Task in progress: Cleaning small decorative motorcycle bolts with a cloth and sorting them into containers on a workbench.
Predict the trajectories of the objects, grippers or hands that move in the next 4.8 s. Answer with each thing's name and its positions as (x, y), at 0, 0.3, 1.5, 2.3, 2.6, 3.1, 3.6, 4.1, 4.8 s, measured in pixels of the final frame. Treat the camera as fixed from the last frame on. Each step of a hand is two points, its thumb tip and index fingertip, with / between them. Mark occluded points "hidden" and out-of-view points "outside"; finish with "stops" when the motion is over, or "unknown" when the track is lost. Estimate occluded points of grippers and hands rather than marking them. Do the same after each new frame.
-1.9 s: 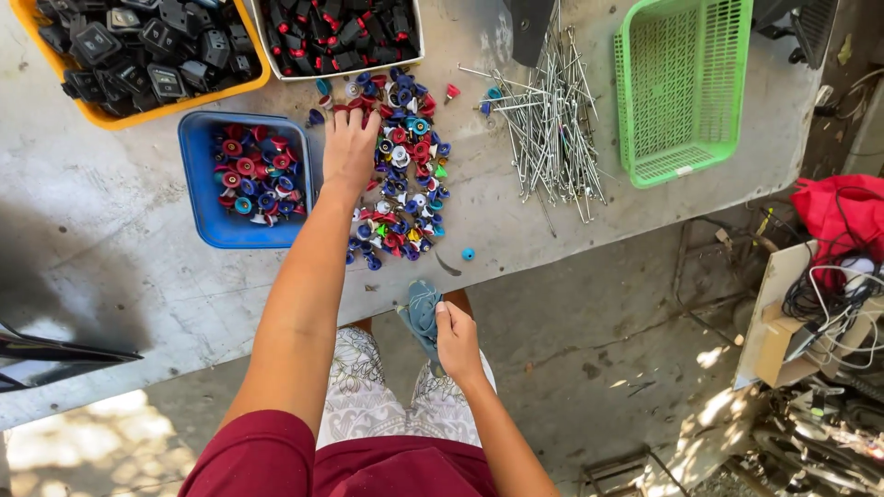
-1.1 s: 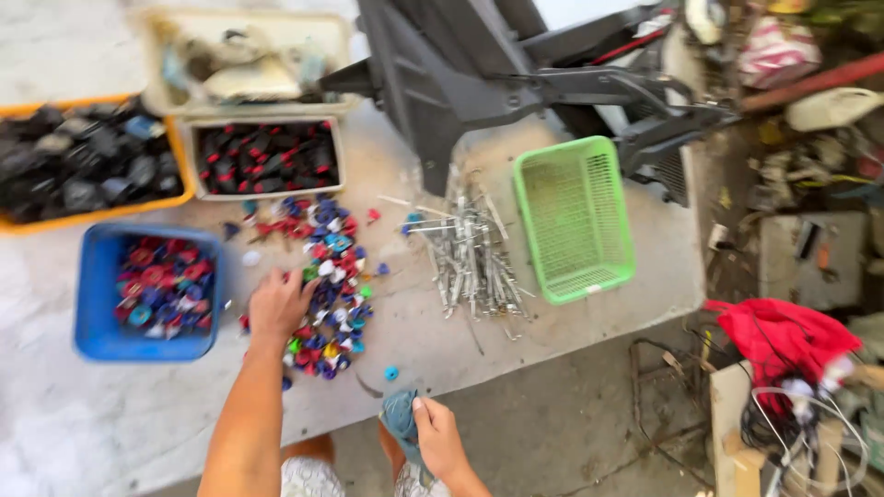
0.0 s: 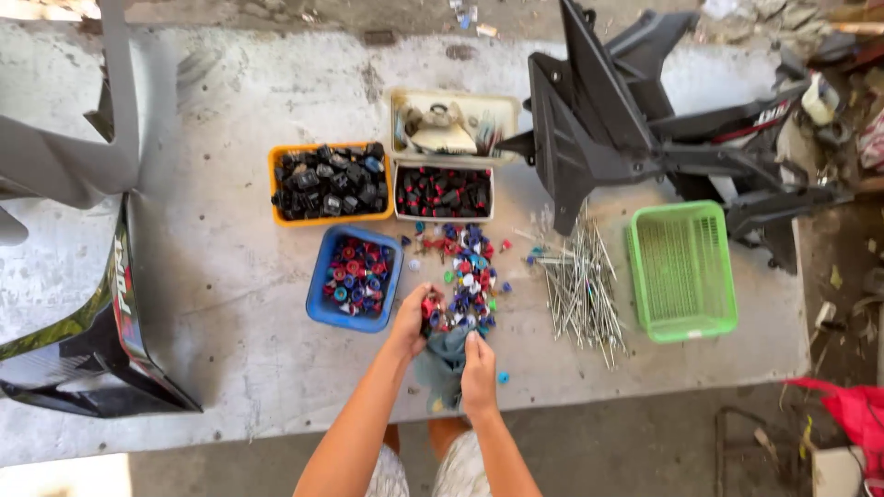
blue-grey cleaning cloth: (443, 362) (462, 388) (488, 394) outside outside outside outside outside outside
handful of red and blue decorative bolts: (432, 309) (434, 307) hidden (434, 428) (459, 385) (534, 485) outside outside outside
left hand: (424, 282)/(437, 289) (430, 280)/(440, 290) (396, 248)/(387, 244) (403, 387)/(457, 368) (430, 354)/(473, 349) (478, 410)/(535, 452) (542, 466)/(544, 462) outside (501, 493)/outside
right hand: (471, 334)/(457, 348) (492, 354)/(473, 360) (517, 364)/(502, 381) outside/(476, 468) outside (635, 469)/(652, 481) (578, 481)/(569, 476) outside outside

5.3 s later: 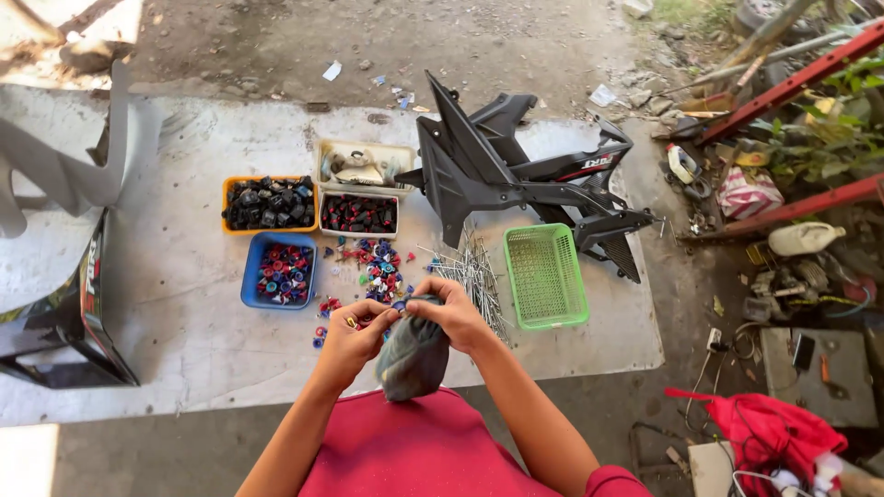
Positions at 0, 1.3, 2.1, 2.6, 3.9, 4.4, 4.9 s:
blue-grey cleaning cloth: (412, 355) (347, 352) (362, 354) (441, 360) (351, 340) (353, 330) (393, 325)
handful of red and blue decorative bolts: (356, 323) (310, 326) hidden hidden (307, 322) (300, 320) (339, 323)
left hand: (393, 311)/(397, 316) (322, 329)/(320, 339) (294, 253)/(277, 261) (280, 243)/(293, 259) (339, 312)/(327, 328) (335, 306)/(340, 317) (395, 324)/(384, 316)
right hand: (401, 310)/(407, 303) (316, 330)/(327, 340) (368, 319)/(379, 327) (437, 335)/(444, 337) (335, 344)/(335, 335) (341, 325)/(336, 322) (386, 318)/(380, 299)

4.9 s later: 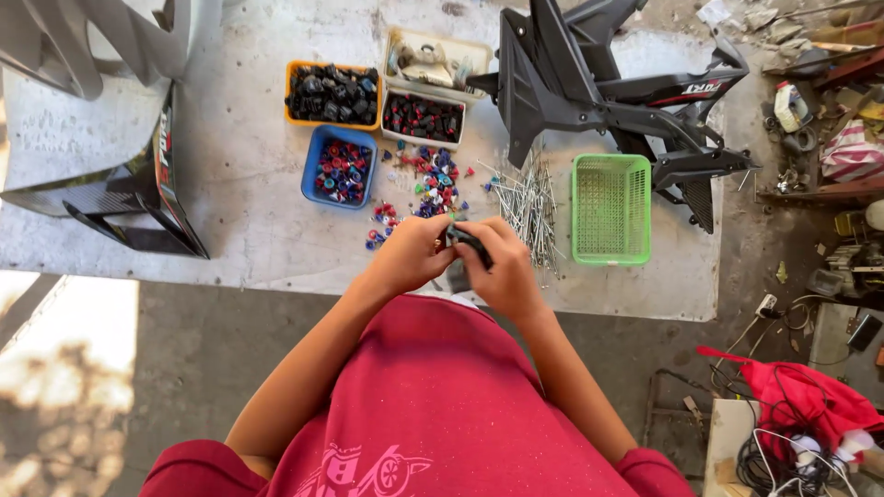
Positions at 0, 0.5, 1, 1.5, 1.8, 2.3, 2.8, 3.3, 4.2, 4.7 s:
blue-grey cleaning cloth: (463, 251) (478, 282) (428, 281) (422, 290) (386, 271) (414, 268) (468, 245) (456, 260) (386, 257) (408, 228)
handful of red and blue decorative bolts: (409, 241) (445, 249) (389, 240) (335, 217) (367, 242) (409, 249) hidden hidden hidden hidden
left hand: (460, 250)/(450, 241) (477, 246)/(481, 251) (409, 234)/(413, 237) (337, 196)/(344, 200) (374, 224)/(385, 225) (417, 209)/(427, 220) (462, 213)/(463, 231) (447, 216)/(455, 229) (390, 209)/(382, 226) (396, 191)/(386, 233)
right hand: (456, 244)/(453, 224) (487, 236)/(490, 243) (442, 213)/(443, 226) (458, 244)/(449, 250) (404, 242)/(401, 230) (422, 233)/(426, 233) (470, 232)/(472, 232) (457, 238)/(454, 238) (416, 219)/(410, 221) (394, 219)/(397, 219)

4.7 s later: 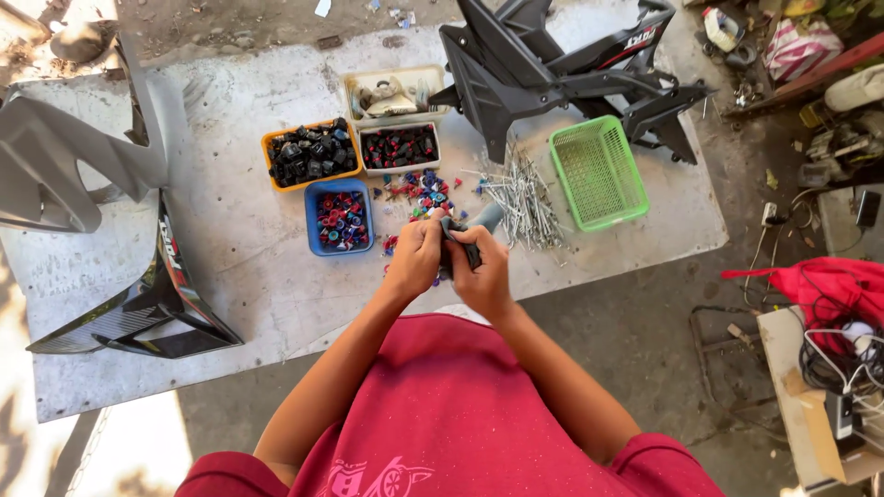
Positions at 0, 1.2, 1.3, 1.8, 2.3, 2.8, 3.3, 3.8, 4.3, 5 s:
blue-grey cleaning cloth: (463, 244) (511, 281) (495, 274) (435, 301) (433, 267) (480, 277) (470, 273) (456, 252) (463, 273) (462, 209)
green decorative bolt: (417, 211) (417, 211) (417, 211) (417, 211) (417, 211) (417, 211) (418, 223) (441, 232) (443, 210) (450, 158)
left hand: (438, 215)/(441, 257) (485, 208)/(478, 233) (470, 215)/(478, 253) (390, 238)/(390, 252) (396, 257)/(404, 278) (405, 224)/(402, 217) (419, 241)/(413, 237) (452, 255)/(451, 250) (457, 238)/(472, 237) (439, 168)/(453, 161)
right hand: (446, 240)/(449, 239) (492, 214)/(499, 232) (473, 224)/(485, 230) (458, 269)/(449, 285) (462, 248)/(468, 261) (488, 271)/(494, 285) (476, 270)/(482, 282) (452, 253)/(452, 247) (462, 256)/(457, 251) (458, 189)/(459, 186)

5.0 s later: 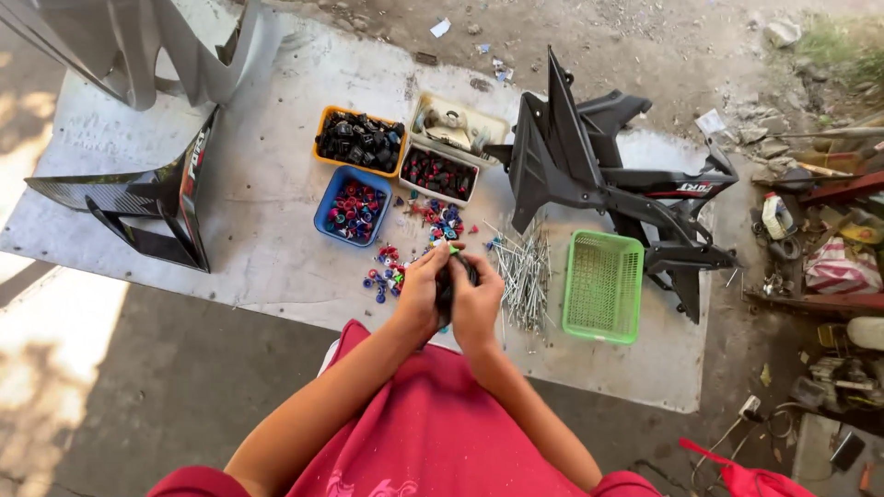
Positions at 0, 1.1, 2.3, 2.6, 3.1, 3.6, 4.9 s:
blue-grey cleaning cloth: (449, 287) (404, 293) (440, 332) (476, 303) (477, 316) (433, 314) (466, 370)
green decorative bolt: (453, 250) (398, 239) hidden hidden hidden hidden hidden
red decorative bolt: hidden hidden (399, 265) (465, 285) (479, 280) hidden (473, 318)
left hand: (447, 243)/(462, 244) (415, 252)/(417, 239) (396, 263)/(407, 254) (464, 288)/(469, 277) (480, 285)/(480, 277) (446, 279)/(435, 295) (475, 328)/(480, 315)
right hand: (454, 269)/(457, 267) (419, 252)/(418, 251) (465, 300)/(452, 304) (480, 299)/(475, 286) (480, 300)/(478, 285) (441, 295)/(439, 295) (491, 313)/(487, 302)

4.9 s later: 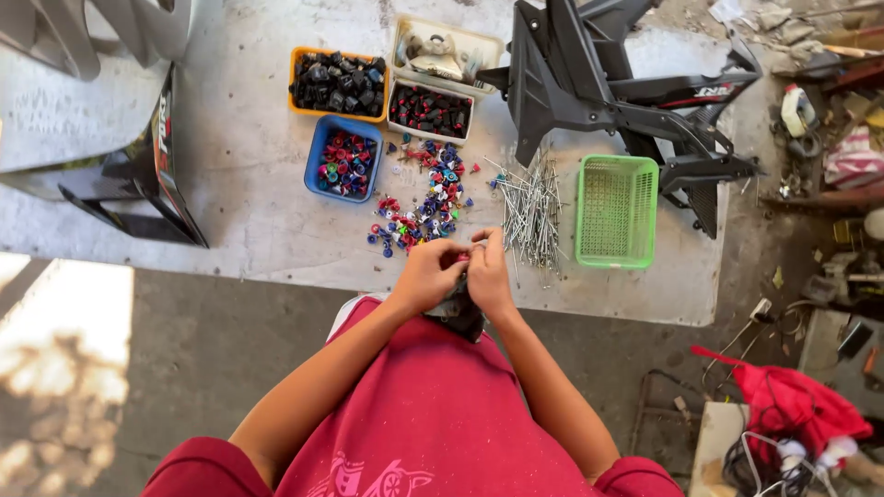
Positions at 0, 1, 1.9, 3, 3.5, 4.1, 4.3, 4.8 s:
blue-grey cleaning cloth: (459, 309) (452, 268) (438, 276) (422, 292) (417, 262) (405, 212) (407, 195) (457, 161)
handful of mostly red decorative bolts: (388, 208) (388, 208) hidden (378, 275) (382, 253) (411, 157) (416, 148) (422, 126)
left hand: (464, 267)/(468, 254) (417, 238)/(413, 211) (419, 237)/(410, 236) (368, 254)/(377, 283) (380, 239)/(396, 250) (411, 169)/(426, 167) (410, 144)/(428, 156) (442, 131)/(441, 140)
right hand: (480, 249)/(474, 239) (448, 278)/(458, 258) (426, 286)/(433, 270) (428, 291)/(430, 279) (429, 254)/(423, 234) (409, 183)/(415, 157) (409, 170)/(418, 137) (443, 135)/(432, 127)

